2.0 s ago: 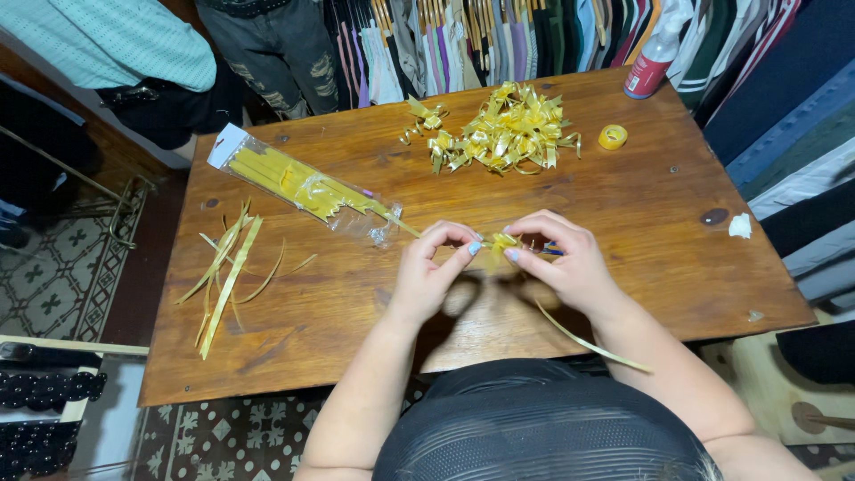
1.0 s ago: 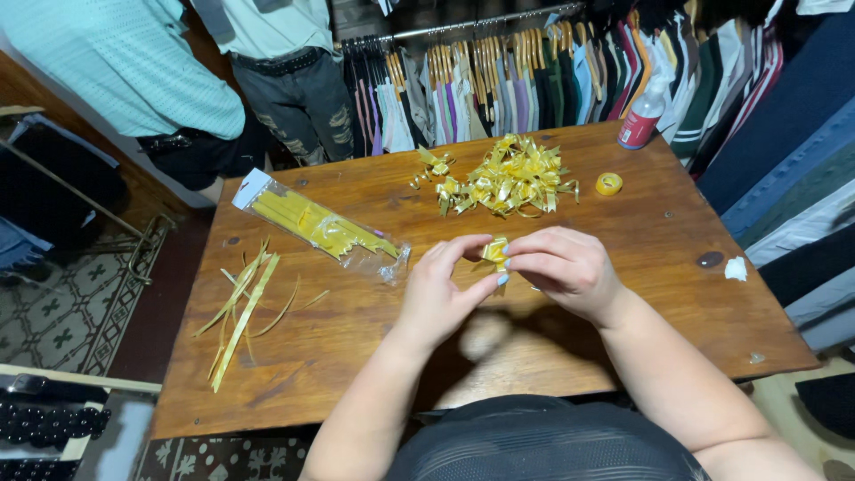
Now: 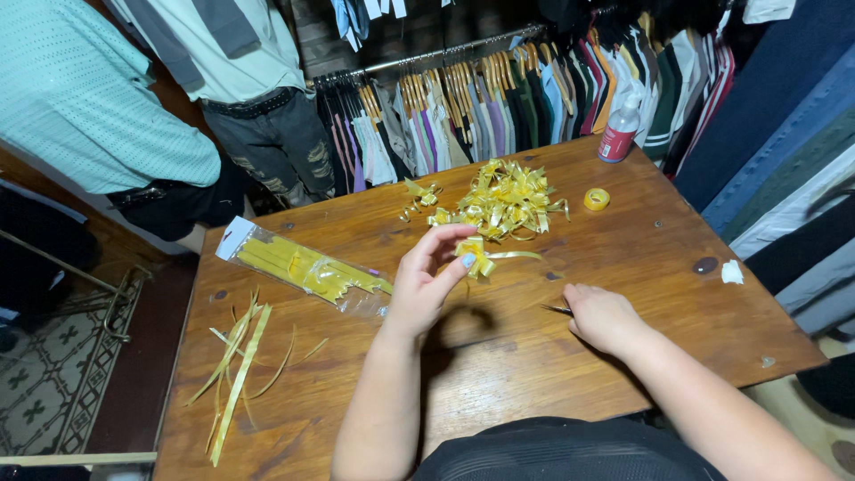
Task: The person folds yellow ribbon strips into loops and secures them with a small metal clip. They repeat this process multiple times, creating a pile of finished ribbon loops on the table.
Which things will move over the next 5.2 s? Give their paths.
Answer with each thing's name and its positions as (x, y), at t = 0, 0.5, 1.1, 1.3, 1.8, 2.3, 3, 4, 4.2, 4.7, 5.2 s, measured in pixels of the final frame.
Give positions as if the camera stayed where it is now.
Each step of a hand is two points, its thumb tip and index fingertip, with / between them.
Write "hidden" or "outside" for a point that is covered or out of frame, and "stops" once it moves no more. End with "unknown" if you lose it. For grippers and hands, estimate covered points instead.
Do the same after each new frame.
gold ribbon pull bow: (473, 255) (466, 275) (466, 282) (478, 281) (480, 286) (477, 283) (406, 229) (467, 287) (469, 290) (461, 279) (434, 257)
blue thread snips: (562, 310) (536, 265) (510, 278) (507, 279) (513, 288) (526, 304) (616, 379) (505, 295) (505, 299) (526, 322) (583, 387)
left hand: (474, 255)/(473, 227) (464, 278)/(484, 256) (465, 285)/(487, 260) (474, 289)/(496, 265) (479, 290)/(497, 265) (479, 289)/(489, 262) (405, 230)/(405, 205) (468, 294)/(479, 266) (469, 296)/(480, 269) (464, 279)/(472, 253) (443, 258)/(445, 232)
right hand: (575, 322)/(574, 306) (529, 274)/(520, 272) (489, 306)/(517, 284) (485, 309)/(515, 286) (487, 305)/(516, 302) (500, 317)/(530, 319) (593, 411)/(603, 387) (480, 313)/(510, 303) (483, 313)/(518, 306) (497, 342)/(532, 334) (564, 410)/(582, 388)

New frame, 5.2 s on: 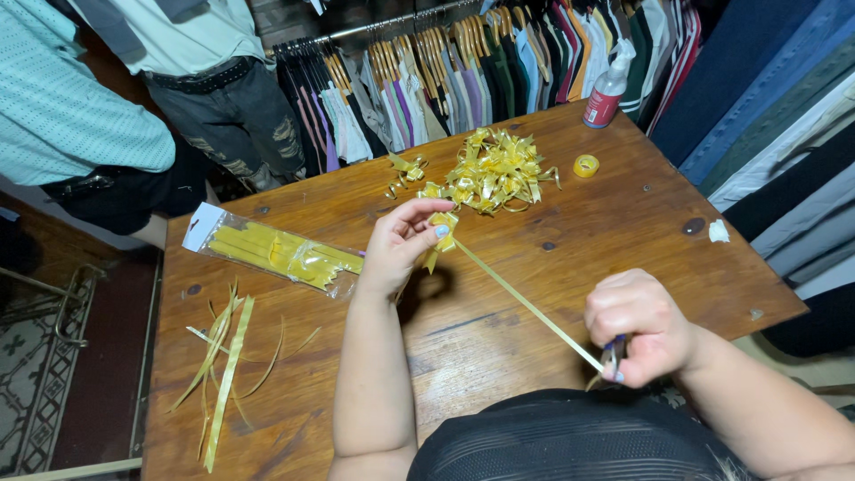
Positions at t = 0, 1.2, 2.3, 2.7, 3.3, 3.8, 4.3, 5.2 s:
gold ribbon pull bow: (442, 230) (458, 219) (487, 231) (488, 234) (477, 232) (386, 190) (447, 229) (448, 225)
blue thread snips: (613, 354) (535, 260) (518, 241) (518, 245) (534, 284) (646, 403) (517, 248) (525, 285)
left hand: (447, 230)/(447, 203) (454, 225)/(440, 204) (478, 238)/(473, 228) (487, 243)/(488, 242) (482, 241)/(477, 242) (384, 202)/(389, 204) (449, 237)/(446, 244) (451, 230)/(448, 234)
right hand: (603, 380)/(611, 355) (511, 281)/(525, 264) (493, 251)/(532, 248) (496, 249)/(531, 255) (507, 294)/(539, 292) (646, 425)/(628, 392) (497, 273)/(528, 248) (499, 301)/(538, 288)

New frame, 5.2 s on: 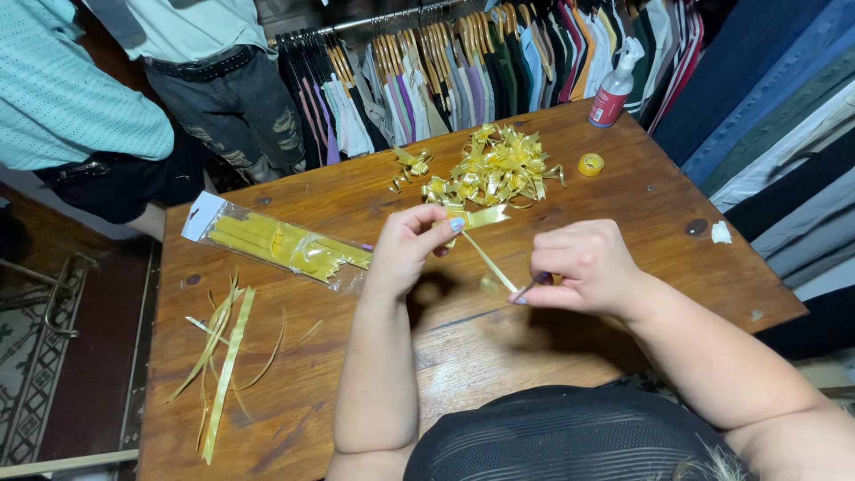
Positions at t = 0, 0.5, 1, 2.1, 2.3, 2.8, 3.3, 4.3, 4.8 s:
gold ribbon pull bow: (458, 219) (405, 191) (439, 165) (431, 195) stops
blue thread snips: (538, 279) (737, 345) (635, 321) (631, 323) (618, 323) (615, 306) (612, 308) (590, 291) (603, 287)
left hand: (462, 224)/(459, 228) (403, 198)/(403, 207) (452, 165)/(447, 175) (331, 250)/(328, 248) (348, 281)/(338, 272) (394, 279)/(393, 272) (375, 266)/(382, 257) (471, 226)/(466, 233) (474, 248)/(470, 252)
right hand: (513, 295)/(551, 283) (738, 361)/(714, 352) (615, 328)/(624, 334) (616, 330)/(623, 337) (617, 322)/(619, 337) (601, 311)/(605, 322) (598, 315)/(602, 322) (596, 302)/(582, 283) (482, 247)/(479, 231)

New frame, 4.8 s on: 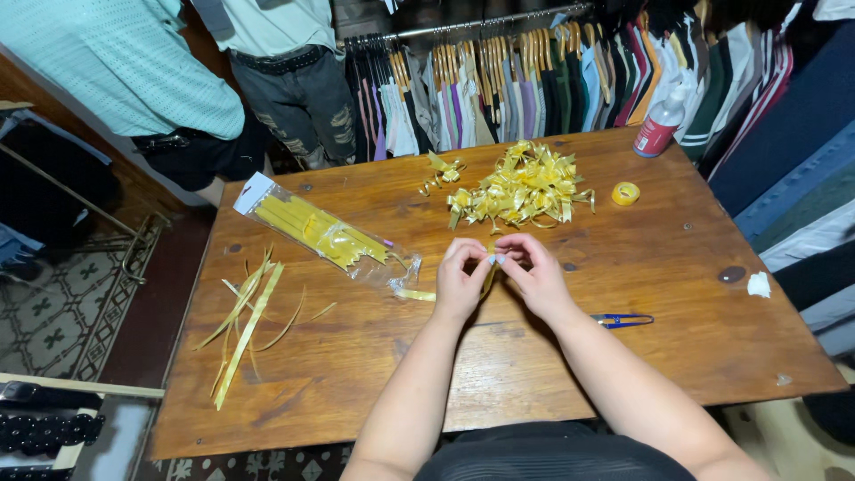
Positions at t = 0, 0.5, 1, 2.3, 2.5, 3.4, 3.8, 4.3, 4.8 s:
gold ribbon pull bow: (486, 271) (481, 272) (478, 284) (480, 287) (481, 286) (480, 273) stops
left hand: (492, 258)/(487, 261) (486, 259)/(478, 262) (481, 257)/(476, 254) (485, 259)/(476, 246) (483, 257)/(475, 244) (482, 258)/(477, 237) (482, 257)/(485, 252) (486, 262)/(487, 255) (486, 258)/(478, 244)
right hand: (499, 258)/(499, 242) (499, 258)/(505, 246) (492, 273)/(485, 272) (486, 277)/(492, 258) (486, 275)/(491, 261) (489, 266)/(490, 259) (492, 263)/(494, 253) stops

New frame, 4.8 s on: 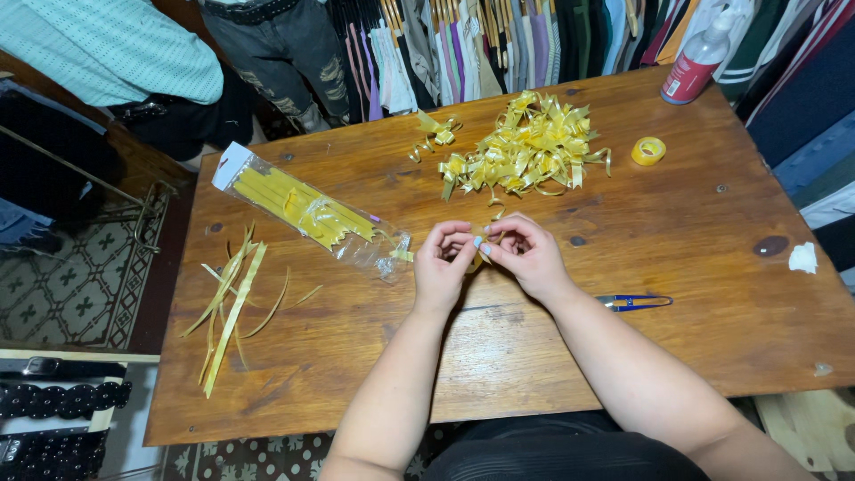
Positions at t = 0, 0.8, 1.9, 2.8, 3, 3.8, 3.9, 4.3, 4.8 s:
gold ribbon pull bow: (477, 257) (483, 250) (473, 242) (474, 273) (471, 270) (512, 273) (502, 278) (493, 292) (500, 300)
left hand: (477, 241)/(468, 224) (481, 244)/(477, 236) (480, 247)/(480, 243) (480, 274)/(484, 255) (477, 282)/(474, 246) (487, 302)/(487, 281) (496, 323)/(515, 327) (497, 312)/(504, 309) (495, 309)/(501, 308)
right hand: (482, 248)/(486, 232) (488, 243)/(489, 230) (506, 251)/(507, 246) (678, 301)/(690, 302) (665, 335)/(660, 330) (527, 294)/(512, 309) (524, 288)/(511, 309) (509, 308)/(503, 339) (509, 321)/(515, 358)

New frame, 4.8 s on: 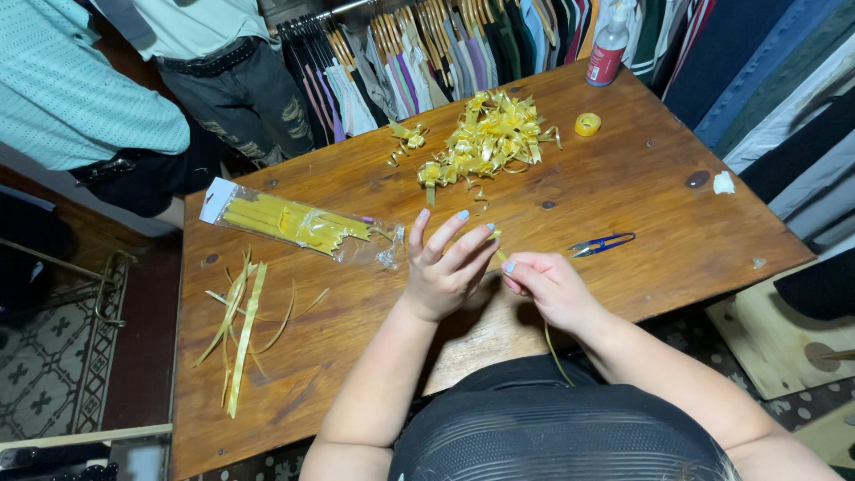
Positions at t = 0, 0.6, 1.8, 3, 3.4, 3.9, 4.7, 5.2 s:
gold ribbon pull bow: (494, 244) (490, 270) (492, 288) (489, 280) (479, 260) (479, 268) (500, 271) (487, 267)
left hand: (493, 249)/(497, 248) (490, 259)/(487, 258) (498, 257)/(493, 256) (486, 251)/(483, 248) (478, 249)/(474, 254) (485, 259)/(482, 252) (487, 252)/(490, 247) (482, 252)/(483, 253)
right hand: (505, 264)/(516, 295) (569, 194)/(548, 187) (496, 242)/(496, 243) (486, 261)/(484, 260) (486, 257)/(489, 247) (489, 246)/(484, 240) (500, 258)/(494, 251) (490, 257)/(479, 250)

